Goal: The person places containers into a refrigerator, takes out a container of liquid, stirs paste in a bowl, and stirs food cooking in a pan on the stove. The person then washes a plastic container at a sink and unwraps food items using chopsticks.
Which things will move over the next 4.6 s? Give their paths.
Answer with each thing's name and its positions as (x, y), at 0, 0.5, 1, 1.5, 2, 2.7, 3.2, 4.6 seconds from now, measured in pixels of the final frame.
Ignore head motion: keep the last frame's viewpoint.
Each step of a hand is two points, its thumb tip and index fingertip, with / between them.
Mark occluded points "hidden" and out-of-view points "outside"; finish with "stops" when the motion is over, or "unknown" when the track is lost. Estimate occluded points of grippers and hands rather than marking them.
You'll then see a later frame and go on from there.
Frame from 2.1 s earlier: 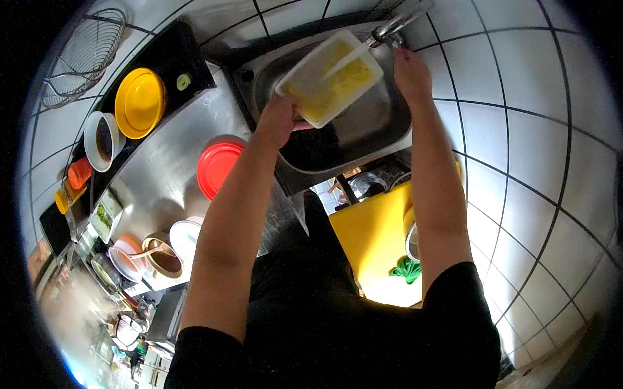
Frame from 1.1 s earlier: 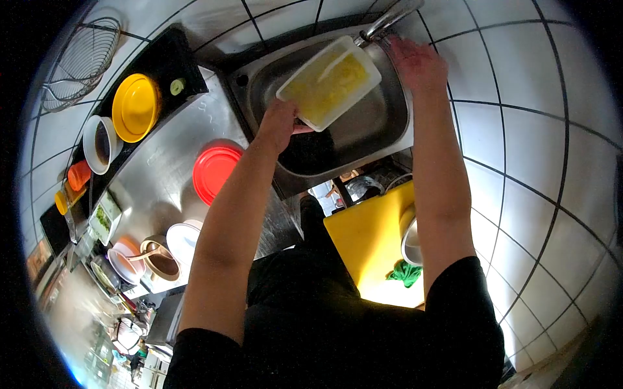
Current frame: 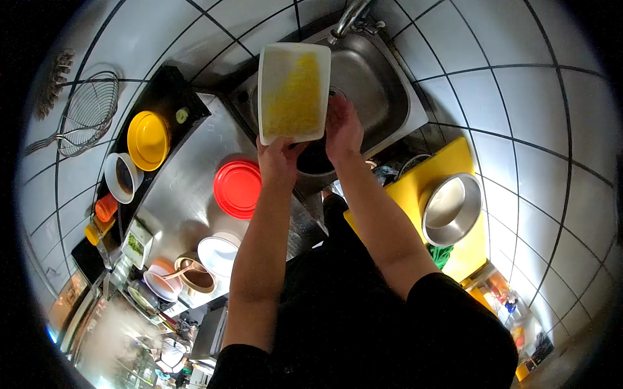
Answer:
white rectangular plastic container: (294, 93) (296, 108) (297, 113) (294, 117) (290, 110) (290, 97) (292, 87) (315, 85)
clump of shredded yellow food: (296, 99) (302, 101) (308, 95) (307, 99) (306, 95) (309, 82) (307, 78) (311, 83)
left hand: (288, 138)/(278, 121) (280, 151)/(273, 134) (275, 150)/(268, 142) (278, 153)/(256, 141) (280, 145)/(248, 127) (290, 128)/(241, 108) (291, 116)/(228, 88) (309, 125)/(284, 76)
right hand: (348, 103)/(334, 96) (356, 59)/(337, 55) (357, 63)/(336, 61) (343, 71)/(324, 72) (341, 69)/(323, 70) (344, 64)/(326, 63) (335, 64)/(319, 63) (332, 72)/(326, 68)

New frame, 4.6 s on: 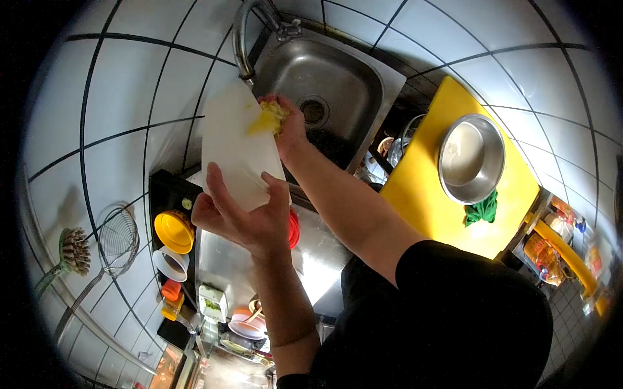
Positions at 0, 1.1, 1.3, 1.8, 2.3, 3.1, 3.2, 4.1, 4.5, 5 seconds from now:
white rectangular plastic container: (241, 146) (272, 111) (298, 105) (298, 105) (298, 105) (298, 105) (298, 105) (298, 105) (309, 107) (281, 101)
clump of shredded yellow food: (269, 118) (323, 112) hidden hidden hidden hidden hidden (328, 121) (320, 44) (320, 46)
left hand: (261, 176)/(209, 162) (264, 136)/(232, 130) (319, 162)/(308, 123) (321, 177)/(313, 138) (329, 179)/(314, 142) (337, 168)/(317, 138) (338, 168)/(317, 138) (328, 154)/(308, 119) (292, 133)/(284, 136) (261, 136)/(263, 134)
right hand: (281, 96)/(272, 98) (327, 94)/(318, 94) (311, 110)/(298, 117) (308, 129)/(298, 137) (309, 131)/(300, 140) (305, 125)/(299, 142) (307, 125)/(301, 141) (321, 93)/(314, 101) (308, 26)/(307, 29) (294, 46)/(296, 38)

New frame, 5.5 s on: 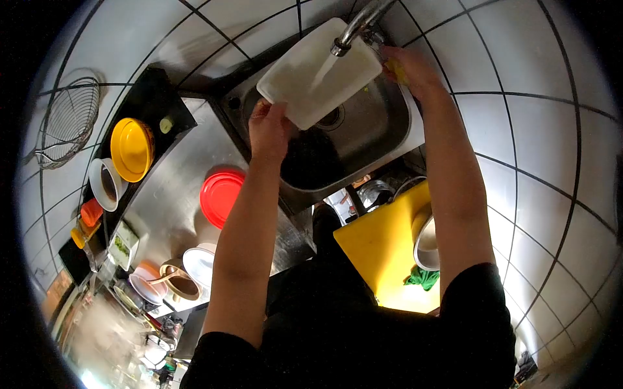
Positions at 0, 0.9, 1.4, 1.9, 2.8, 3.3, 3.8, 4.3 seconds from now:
white rectangular plastic container: (319, 74) (330, 133) (308, 142) (267, 147) (176, 175) stops
clump of shredded yellow food: (395, 70) (398, 57) (390, 81) (305, 144) (191, 162) stops
left hand: (281, 101)/(281, 98) (338, 185)/(357, 159) (299, 200)/(294, 171) (227, 164)/(205, 144) (139, 201)/(146, 197) (211, 221)/(180, 210) (246, 222)/(215, 204) (250, 227)/(223, 208)
right hand: (383, 47)/(379, 53) (408, 41)/(388, 37) (394, 55)/(375, 58) (285, 150)/(280, 140) (374, 40)/(376, 32) (315, 66)/(306, 70) (326, 55)/(321, 55) (320, 57)/(310, 60)

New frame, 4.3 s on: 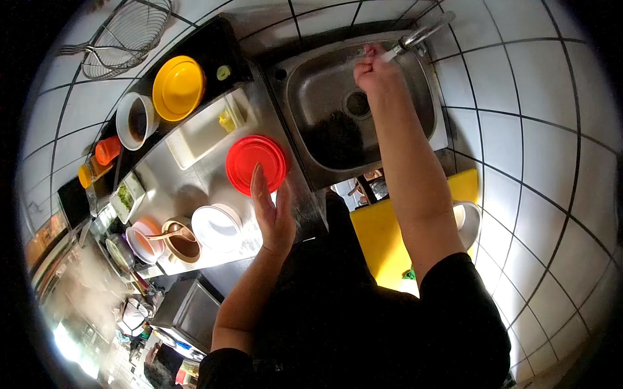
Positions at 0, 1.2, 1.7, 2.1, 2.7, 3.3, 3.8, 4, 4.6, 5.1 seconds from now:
stack of white bowls: (216, 228) (216, 228) (216, 228) (216, 228) (216, 228) (216, 228) (209, 205) (161, 184) stops
round red-lidded container: (256, 165) (256, 165) (256, 165) (256, 165) (256, 165) (256, 165) (256, 165) (256, 165) (264, 186) (253, 198)
beige ceramic bowl with handle: (181, 240) (181, 240) (181, 240) (181, 240) (181, 240) (181, 240) (179, 253) (181, 259) (186, 241) (189, 238)
wooden ladle: (171, 234) (171, 234) (171, 234) (171, 234) (171, 234) (171, 234) (172, 254) (174, 260) (177, 239) (179, 236)
left hand: (282, 188)/(259, 166) (299, 201)/(292, 182) (307, 140)/(322, 128) (334, 36)/(359, 41) (350, 195)/(335, 169) (184, 276)/(172, 266) (186, 278)/(179, 269) (189, 284)/(182, 275) (187, 270)/(183, 259) (188, 291)/(170, 287)
right hand: (371, 51)/(362, 52) (370, 79)/(378, 70) (422, 58)/(412, 56) (437, 48)/(427, 49) (356, 91)/(369, 72) (275, 237)/(281, 213) (221, 237)/(226, 219) (196, 236)/(196, 216) (259, 244)/(254, 225) (226, 255)/(214, 239)

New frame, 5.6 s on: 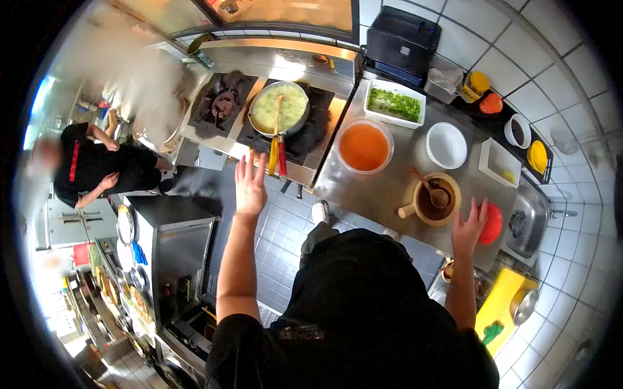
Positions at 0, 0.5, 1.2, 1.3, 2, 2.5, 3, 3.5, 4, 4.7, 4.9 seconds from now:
yellow-handled cooking spoon: (275, 138) (255, 133) (274, 129) (273, 127) (254, 140) (246, 133) (262, 129) (256, 129) (262, 127) (274, 139) (277, 140)
left hand: (261, 179)/(264, 156) (248, 162)/(254, 150) (265, 164)/(273, 150) (265, 158)/(272, 144) (254, 150)/(255, 144) (229, 146)/(234, 141) (258, 136)/(258, 135) (245, 134)/(245, 132) (250, 132)/(250, 131) (278, 152)/(274, 145) (281, 156)/(272, 147)
right hand: (458, 210)/(473, 199) (434, 230)/(453, 222) (459, 234)/(476, 232) (462, 235)/(479, 233) (463, 229)/(470, 225) (465, 230)/(475, 225) (460, 231)/(473, 227) (464, 239)/(477, 237) (470, 233)/(474, 232) (468, 238)/(484, 231) (472, 240)/(488, 234)

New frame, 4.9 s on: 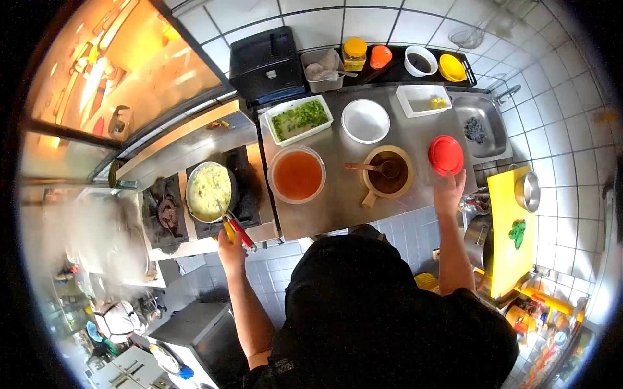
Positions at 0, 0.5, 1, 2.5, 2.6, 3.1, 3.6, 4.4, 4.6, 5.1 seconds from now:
rectangular metal tin: (322, 70) (322, 70) (322, 70) (285, 204) (278, 208) (278, 212) (284, 225) (269, 208) (268, 203) (272, 201)
clear plastic bag of seasoning: (320, 68) (320, 68) (320, 68) (289, 194) (289, 193) (282, 204) (310, 203) (294, 202) (291, 199) (286, 203)
small metal spoon: (345, 73) (345, 73) (345, 73) (301, 231) (292, 236) (292, 238) (282, 254) (256, 237) (265, 245) (268, 235)
left hand: (237, 234)/(225, 230) (325, 196)/(309, 166) (320, 124)/(308, 120) (264, 218)/(265, 203) (256, 224)/(257, 209) (256, 224)/(258, 211) (253, 229)/(257, 213) (261, 237)/(259, 226) (273, 239)/(272, 231) (271, 249)/(270, 240)
right hand: (440, 184)/(450, 169) (446, 176)/(457, 162) (416, 152)/(421, 130) (299, 196)/(298, 190) (293, 179)/(296, 175) (294, 219)/(281, 216) (300, 198)/(291, 180) (294, 212)/(285, 183) (292, 208)/(285, 178) (293, 204)/(289, 177)

